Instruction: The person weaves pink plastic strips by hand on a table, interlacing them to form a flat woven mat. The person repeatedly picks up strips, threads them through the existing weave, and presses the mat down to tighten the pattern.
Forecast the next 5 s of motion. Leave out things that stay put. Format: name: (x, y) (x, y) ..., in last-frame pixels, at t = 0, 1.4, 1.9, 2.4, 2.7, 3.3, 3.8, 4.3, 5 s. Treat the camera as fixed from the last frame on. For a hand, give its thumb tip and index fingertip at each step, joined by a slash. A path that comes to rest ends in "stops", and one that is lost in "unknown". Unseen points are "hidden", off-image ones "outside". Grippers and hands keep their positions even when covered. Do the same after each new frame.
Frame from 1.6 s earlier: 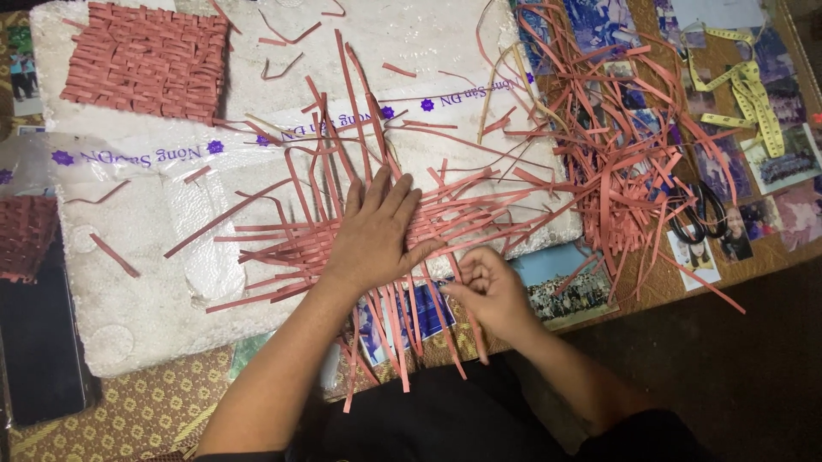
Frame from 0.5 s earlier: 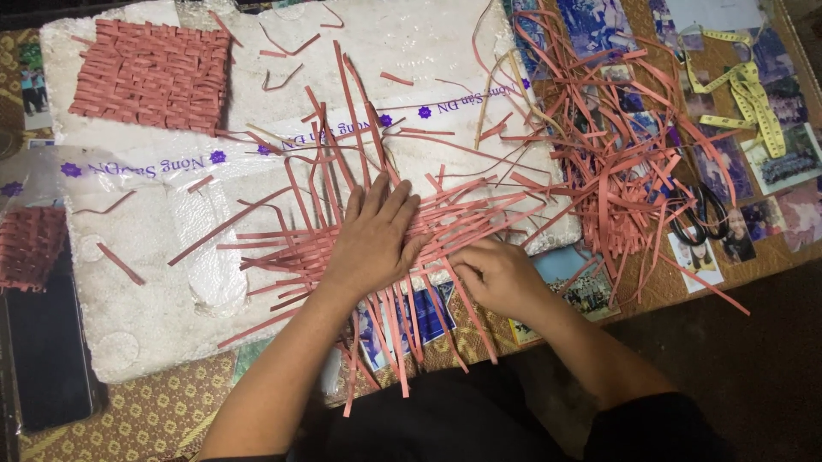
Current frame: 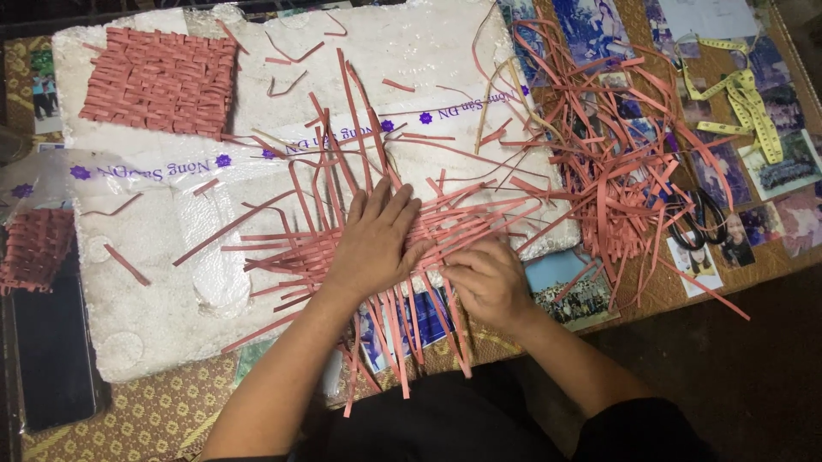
left hand: (434, 245)/(416, 204) (417, 223)/(409, 204) (415, 224)/(410, 201) (420, 227)/(410, 201) (421, 227)/(410, 200) (416, 223)/(409, 202) (401, 221)/(411, 201) (410, 231)/(425, 223) (411, 230)/(419, 222)
right hand: (447, 269)/(442, 272) (429, 283)/(424, 283) (425, 274)/(428, 253) (442, 279)/(438, 268) (440, 280)/(432, 273) (447, 278)/(435, 264) (450, 282)/(440, 271) (438, 283)/(428, 275) (433, 283)/(422, 276)

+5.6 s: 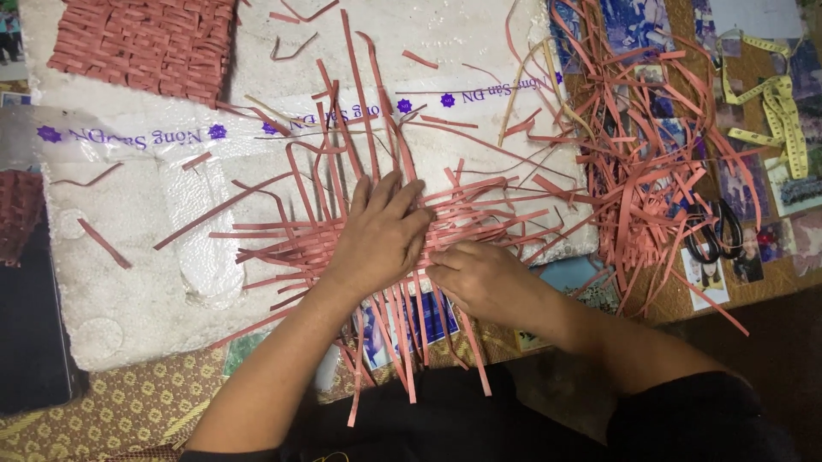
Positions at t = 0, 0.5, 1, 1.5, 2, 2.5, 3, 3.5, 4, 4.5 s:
left hand: (425, 226)/(429, 219) (380, 267)/(380, 261) (301, 297)/(310, 284) (293, 317)/(294, 303) (291, 321)/(283, 316) (292, 352)/(289, 333) (300, 365)/(293, 330) (339, 365)/(343, 371) (344, 379)/(313, 357) (297, 364)/(282, 335)

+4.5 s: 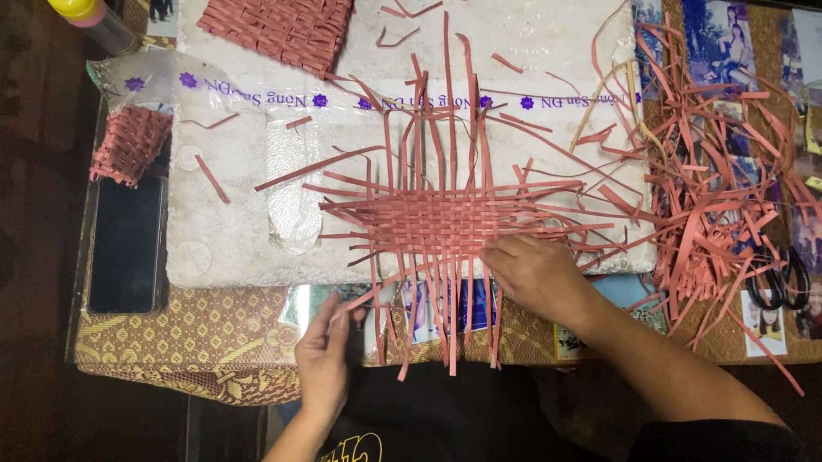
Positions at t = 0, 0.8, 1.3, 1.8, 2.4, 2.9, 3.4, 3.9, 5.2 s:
left hand: (346, 320)/(334, 293) (373, 335)/(372, 304) (337, 338)/(337, 330) (394, 312)/(392, 297) (390, 315)/(397, 320) (398, 315)/(408, 300) (407, 319)/(397, 293) (389, 325)/(394, 321) (351, 299)/(344, 286)

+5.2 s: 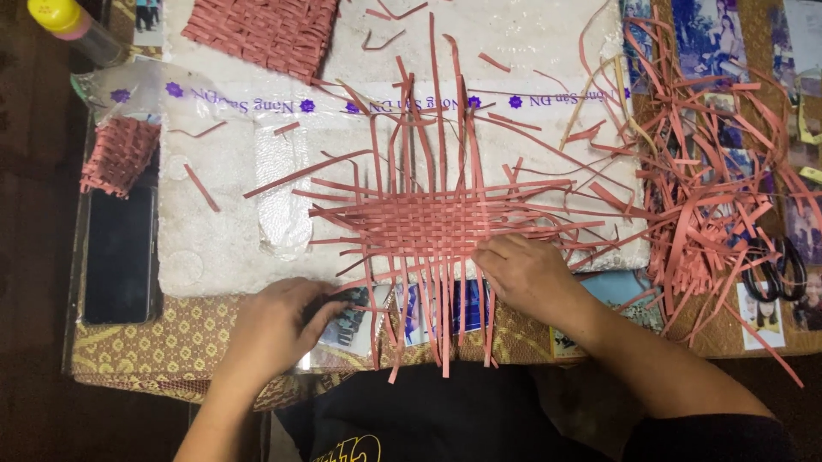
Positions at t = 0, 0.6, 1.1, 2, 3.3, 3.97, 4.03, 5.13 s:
left hand: (343, 305)/(336, 293) (336, 267)/(335, 252) (396, 275)/(403, 261) (382, 275)/(391, 263) (439, 272)/(451, 262) (453, 280)/(456, 261) (453, 278)/(455, 260) (453, 265)/(451, 263)

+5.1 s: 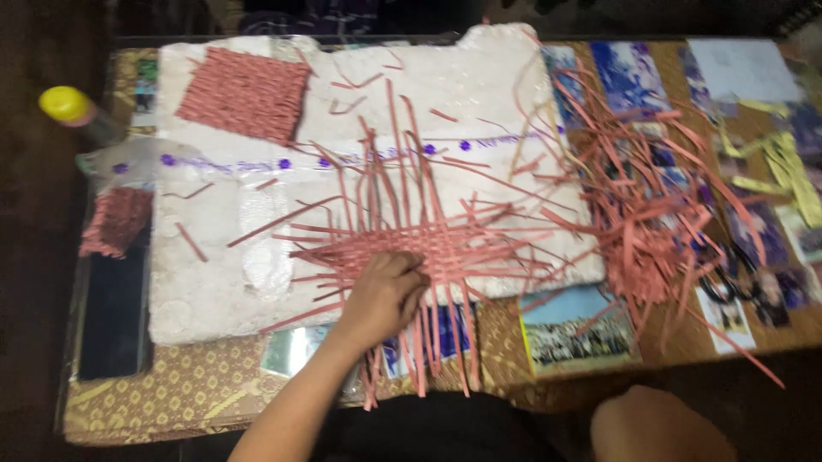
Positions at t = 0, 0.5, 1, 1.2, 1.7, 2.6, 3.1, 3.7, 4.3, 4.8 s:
pink woven mat with loose strip ends: (405, 257) (377, 253) (369, 248) (379, 244) (387, 242) (395, 237) (408, 239) (444, 228) stops
left hand: (426, 286)/(425, 285) (424, 288)/(417, 290) (425, 288)/(422, 281) (422, 276)/(413, 253) (410, 257)/(399, 234) (407, 255)/(403, 240) (418, 259)/(407, 246) (422, 263)/(411, 242) stops

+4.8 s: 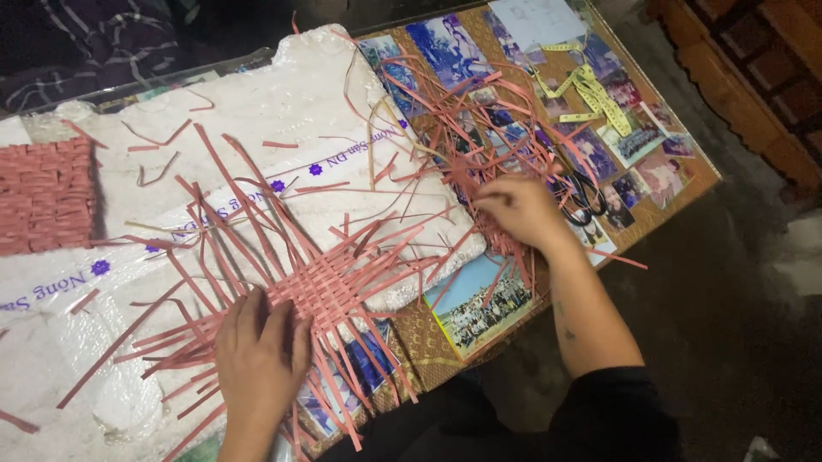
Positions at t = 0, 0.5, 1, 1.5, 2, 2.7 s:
long pink plastic strip: (475, 195) (405, 286) (318, 352) (178, 360) (162, 362) (150, 362)
black-handled scissors: (574, 185) (574, 185) (574, 185) (577, 193) (567, 200) (632, 172)
left hand: (309, 321)/(286, 302) (348, 366)/(357, 330) (362, 363)/(371, 358) (246, 384)/(261, 370) (247, 387)/(222, 363) (234, 385)/(218, 366)
right hand: (479, 203)/(476, 200) (434, 363)/(435, 343) (423, 364)/(401, 350) (587, 209)/(589, 189) (576, 215)/(590, 217) (624, 205)/(642, 192)

